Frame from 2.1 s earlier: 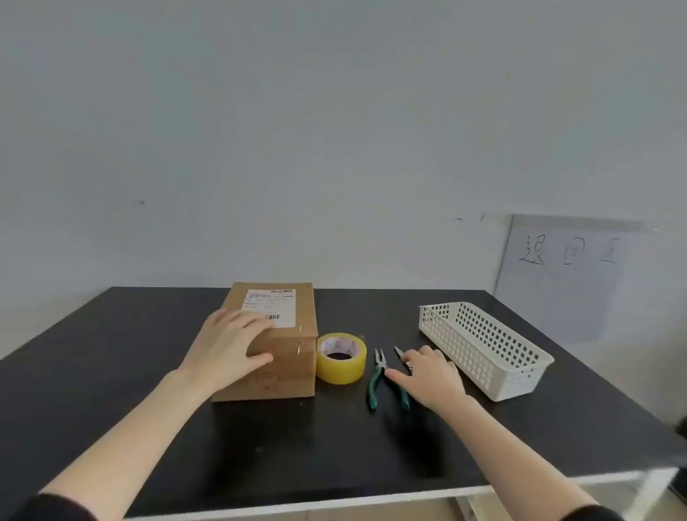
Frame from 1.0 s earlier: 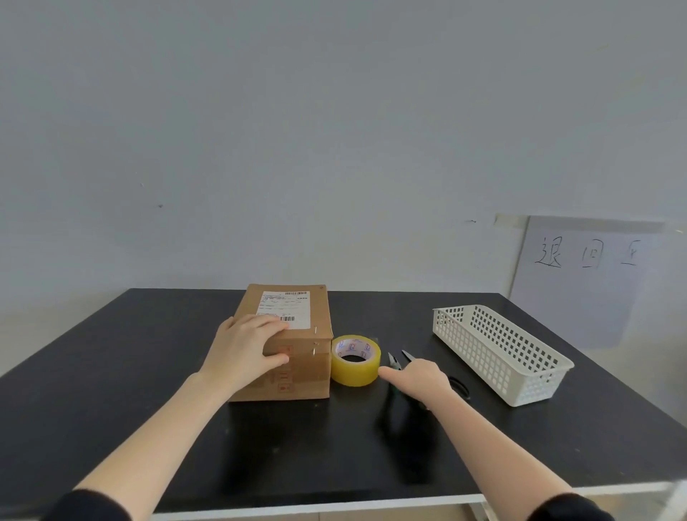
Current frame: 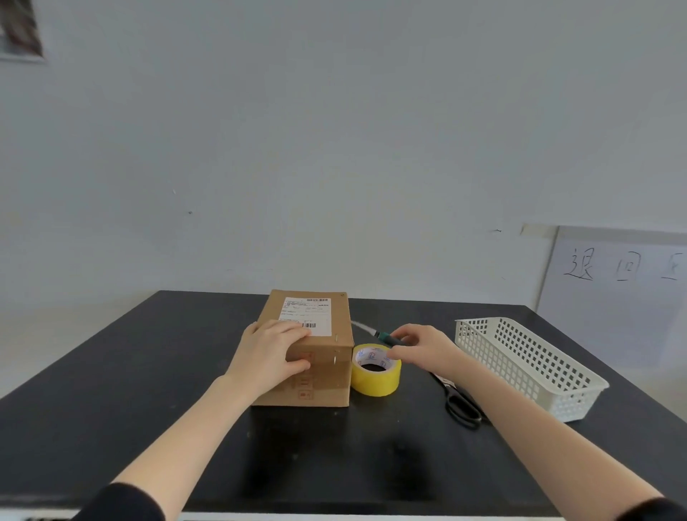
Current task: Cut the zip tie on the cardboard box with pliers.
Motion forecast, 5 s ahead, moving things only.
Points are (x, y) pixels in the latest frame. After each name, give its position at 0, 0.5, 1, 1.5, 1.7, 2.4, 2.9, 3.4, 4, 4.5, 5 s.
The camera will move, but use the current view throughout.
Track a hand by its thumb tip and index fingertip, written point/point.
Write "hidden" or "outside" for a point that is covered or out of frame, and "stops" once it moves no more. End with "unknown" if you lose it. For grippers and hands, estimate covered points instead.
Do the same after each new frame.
green-handled pliers: (386, 338) (380, 339) (375, 339) (373, 345) (374, 348) (374, 339) (403, 320) (480, 309) (561, 338) (563, 361) (561, 367)
thin metal nail: hidden hidden hidden (335, 340) (337, 339) (341, 325) (372, 306) (449, 298) (524, 327) (532, 364) (527, 376)
left hand: (313, 358)/(311, 324) (312, 357)/(310, 323) (313, 355)/(311, 323) (312, 357)/(310, 324) (312, 358)/(310, 324) (312, 359)/(310, 325) (326, 321)/(324, 312) (401, 309)/(398, 310) (471, 331)/(465, 337) (478, 348)/(472, 353) (471, 345)/(464, 351)
right hand: (387, 350)/(387, 341) (383, 352)/(382, 340) (381, 350)/(379, 340) (372, 358)/(377, 351) (377, 360)/(375, 355) (372, 352)/(371, 344) (408, 335)/(403, 327) (487, 324)/(481, 318) (568, 350)/(569, 351) (575, 370)/(585, 372) (572, 377)/(581, 373)

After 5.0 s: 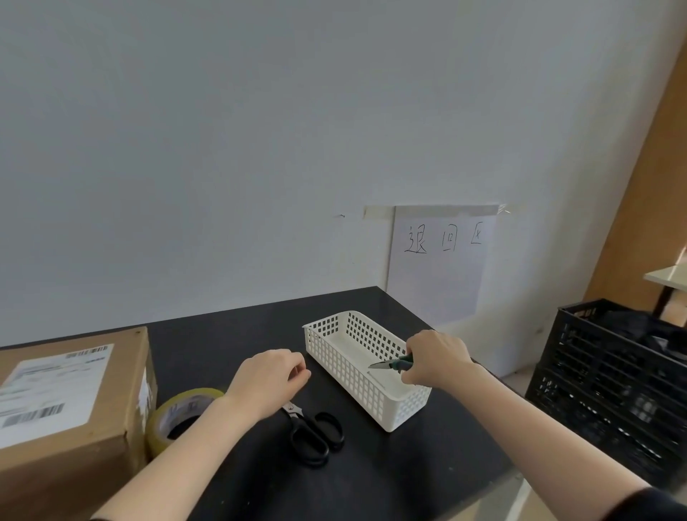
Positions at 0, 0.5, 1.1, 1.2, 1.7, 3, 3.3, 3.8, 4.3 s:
green-handled pliers: (401, 363) (389, 330) (289, 322) (263, 328) (125, 376) (106, 368) (119, 372) (160, 379) (168, 381)
cardboard box with shipping label: (68, 428) (68, 428) (68, 428) (68, 428) (68, 428) (8, 454) (12, 451) (24, 436) (25, 435)
thin metal nail: hidden hidden hidden hidden hidden hidden (53, 468) (106, 419) (118, 412)
left hand: (311, 364)/(306, 370) (287, 350)/(283, 354) (162, 345)/(164, 338) (128, 351)/(135, 346) outside outside (6, 490)/outside (73, 436)/(43, 389) (87, 424)/(49, 380)
right hand: (411, 371)/(418, 365) (392, 340)/(398, 332) (294, 334)/(299, 321) (267, 340)/(274, 325) (104, 407)/(140, 367) (90, 388)/(120, 357) (109, 389)/(129, 362) (161, 397)/(167, 374) (169, 400)/(174, 371)

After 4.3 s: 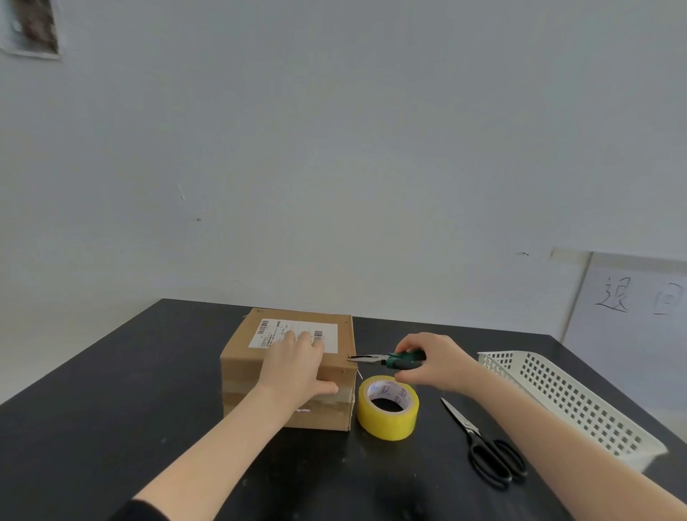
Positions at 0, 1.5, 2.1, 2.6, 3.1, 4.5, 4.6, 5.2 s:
green-handled pliers: (392, 360) (394, 339) (463, 341) (584, 375) (610, 418) (528, 360) (504, 353) (382, 333)
thin metal nail: (357, 371) (359, 336) (427, 334) (541, 364) (579, 417) hidden hidden hidden
left hand: (343, 372)/(321, 335) (347, 364)/(322, 329) (399, 347)/(389, 341) (504, 379)/(493, 376) (529, 406)/(518, 405) (444, 360)/(438, 359) (426, 355)/(419, 353) (318, 348)/(313, 339)
right hand: (394, 375)/(394, 354) (395, 350)/(398, 342) (466, 355)/(469, 350) (589, 386)/(593, 385) (627, 428)/(632, 426) (530, 368)/(540, 357) (507, 360)/(517, 350) (376, 339)/(390, 324)

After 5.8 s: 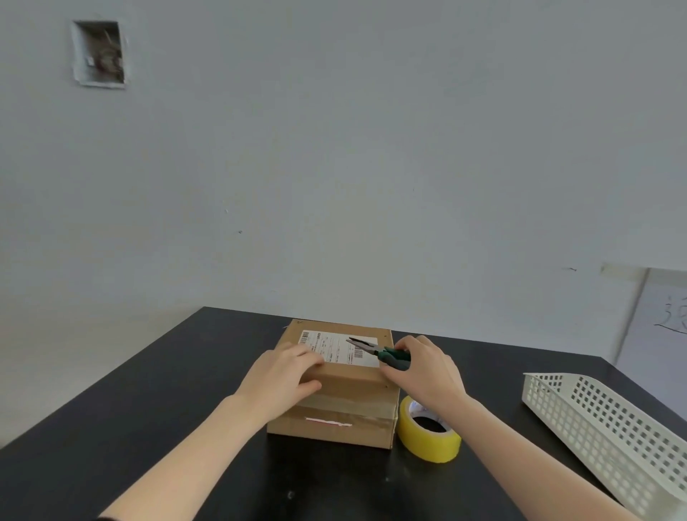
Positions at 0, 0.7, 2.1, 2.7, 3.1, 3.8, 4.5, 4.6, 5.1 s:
green-handled pliers: (385, 354) (345, 332) (330, 325) (329, 325) (347, 317) (330, 323) (333, 323) stops
left hand: (325, 376)/(330, 352) (324, 369)/(323, 351) (288, 340)/(293, 333) stops
right hand: (380, 361)/(392, 347) (339, 337)/(351, 323) (326, 327)/(335, 320) (327, 327)/(335, 322) (344, 320)/(352, 322) (327, 326)/(334, 320) (332, 326)/(336, 322) (332, 326)/(337, 322) (337, 326)/(342, 322)

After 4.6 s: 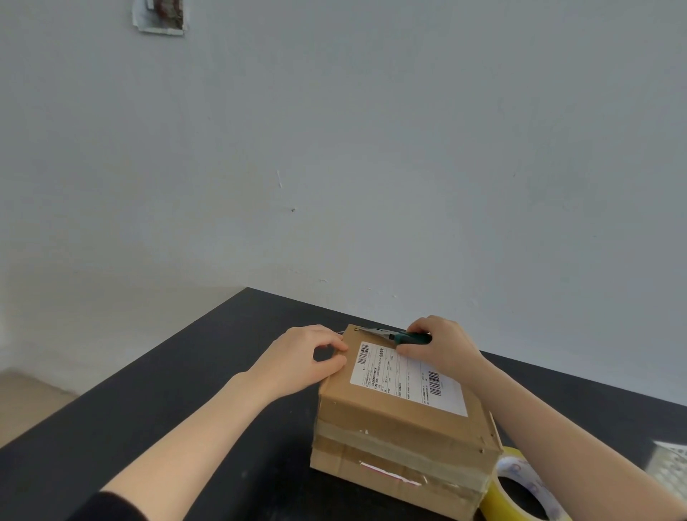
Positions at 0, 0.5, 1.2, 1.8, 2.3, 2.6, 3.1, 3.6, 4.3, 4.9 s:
green-handled pliers: (399, 337) (406, 339) (437, 336) (485, 337) (664, 392) outside outside outside outside outside
thin metal nail: (347, 331) (354, 331) (383, 327) (428, 323) (593, 363) outside outside outside hidden hidden
left hand: (345, 357)/(350, 344) (349, 357)/(353, 345) (350, 357)/(354, 346) (379, 349)/(382, 342) (521, 378)/(524, 372) (648, 431)/(649, 426) outside outside outside outside
right hand: (399, 342)/(403, 336) (405, 343)/(410, 337) (435, 343)/(440, 334) (483, 344)/(489, 337) (667, 404)/(673, 398) outside outside outside outside outside

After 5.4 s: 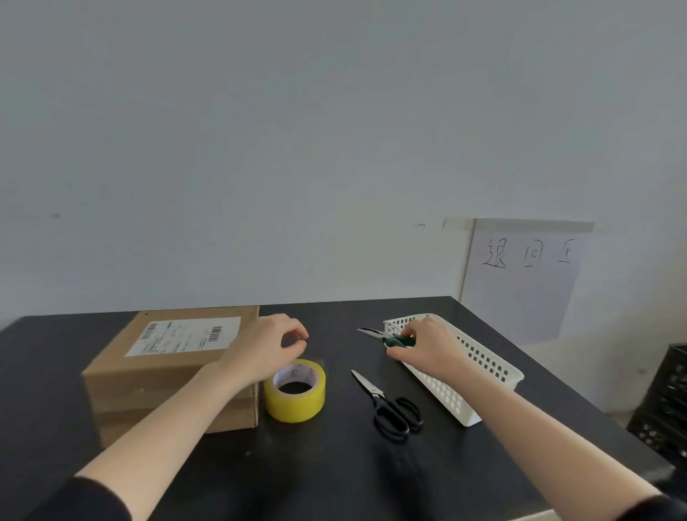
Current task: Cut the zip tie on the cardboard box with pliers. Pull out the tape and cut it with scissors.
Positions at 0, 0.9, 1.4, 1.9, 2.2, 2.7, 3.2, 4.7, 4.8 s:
green-handled pliers: (392, 339) (353, 395) (339, 404) (338, 402) (338, 402) (345, 411) stops
left hand: (304, 338)/(308, 335) (266, 358)/(271, 350) (264, 360)/(269, 354) (264, 360)/(269, 355) (264, 359)/(269, 354) (280, 334)/(286, 328) (295, 331)/(300, 329) (295, 364)/(294, 344) (294, 364)/(293, 343)
right hand: (391, 347)/(405, 348) (345, 393)/(365, 380) (334, 402)/(354, 386) (327, 399)/(353, 384) (327, 394)/(354, 384) (336, 361)/(337, 359) (323, 364)/(316, 356) (296, 342)/(296, 344) (295, 342)/(295, 345)

